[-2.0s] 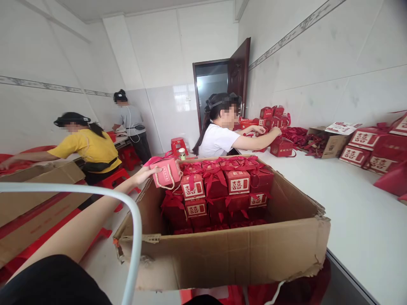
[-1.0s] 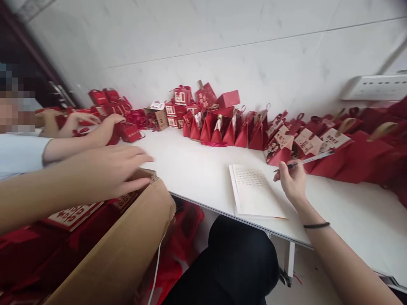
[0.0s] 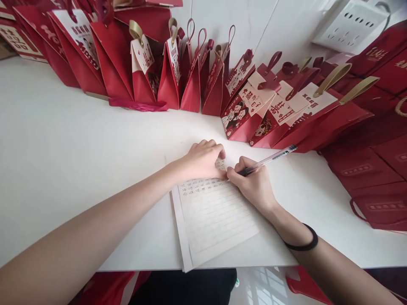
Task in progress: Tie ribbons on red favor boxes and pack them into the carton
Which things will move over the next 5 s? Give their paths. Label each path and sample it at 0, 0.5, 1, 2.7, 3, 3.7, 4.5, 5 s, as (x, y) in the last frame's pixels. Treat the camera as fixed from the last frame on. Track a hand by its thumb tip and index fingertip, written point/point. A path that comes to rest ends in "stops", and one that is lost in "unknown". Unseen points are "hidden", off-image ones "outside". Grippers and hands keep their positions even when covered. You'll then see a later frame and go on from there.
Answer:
red favor box with ribbon bow: hidden hidden hidden outside outside hidden (159, 274) hidden
clear pen with black grip: (264, 162) (264, 161) (263, 160) hidden hidden (236, 164) stops
left hand: (226, 174)/(222, 161) (226, 174)/(222, 161) (228, 176)/(222, 161) outside unknown

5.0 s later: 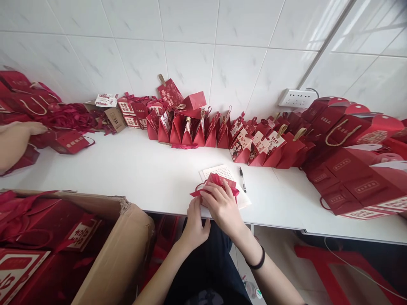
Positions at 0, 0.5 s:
left hand: (209, 217)/(204, 195) (205, 194)/(209, 193)
right hand: (207, 197)/(199, 193) (213, 202)/(211, 193)

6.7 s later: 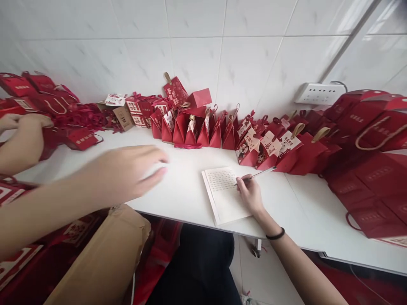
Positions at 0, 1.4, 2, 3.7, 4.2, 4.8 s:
red favor box with ribbon bow: (160, 106) (160, 106) (160, 106) (155, 104) (158, 104) (148, 40)
clear pen with black grip: (253, 176) (275, 185) (278, 183) (243, 183) stops
left hand: (165, 162)/(165, 161) (241, 182)/(233, 178) (240, 183)/(233, 178) (164, 105)/(154, 100) (165, 103)/(151, 96) (156, 49)/(120, 15)
right hand: (238, 177)/(240, 182) (244, 179)/(252, 183) (246, 176)/(254, 182) unknown

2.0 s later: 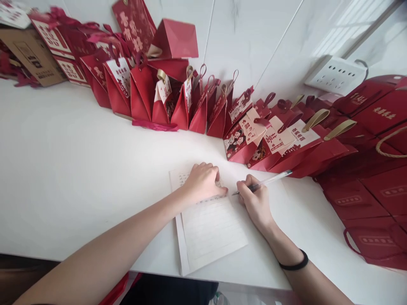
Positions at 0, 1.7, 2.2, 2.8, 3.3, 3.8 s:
red favor box with ribbon bow: (108, 47) (89, 39) (99, 42) hidden (214, 130) (208, 153)
clear pen with black grip: (263, 183) (224, 179) (224, 179) (224, 179) hidden hidden
left hand: (227, 191)/(217, 183) (110, 46)/(88, 31) (115, 46)/(82, 22) unknown

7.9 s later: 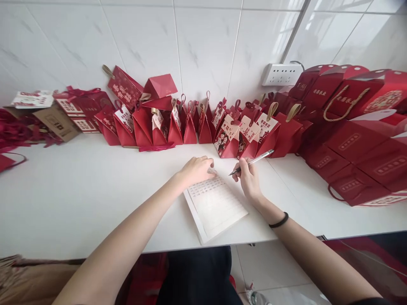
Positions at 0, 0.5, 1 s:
clear pen with black grip: (252, 162) (237, 168) (219, 184)
left hand: (214, 175)/(212, 170) (200, 192)/(200, 180) (193, 196)/(202, 179)
right hand: (240, 156)/(240, 168) (213, 171)/(220, 178) (200, 193)/(208, 197)

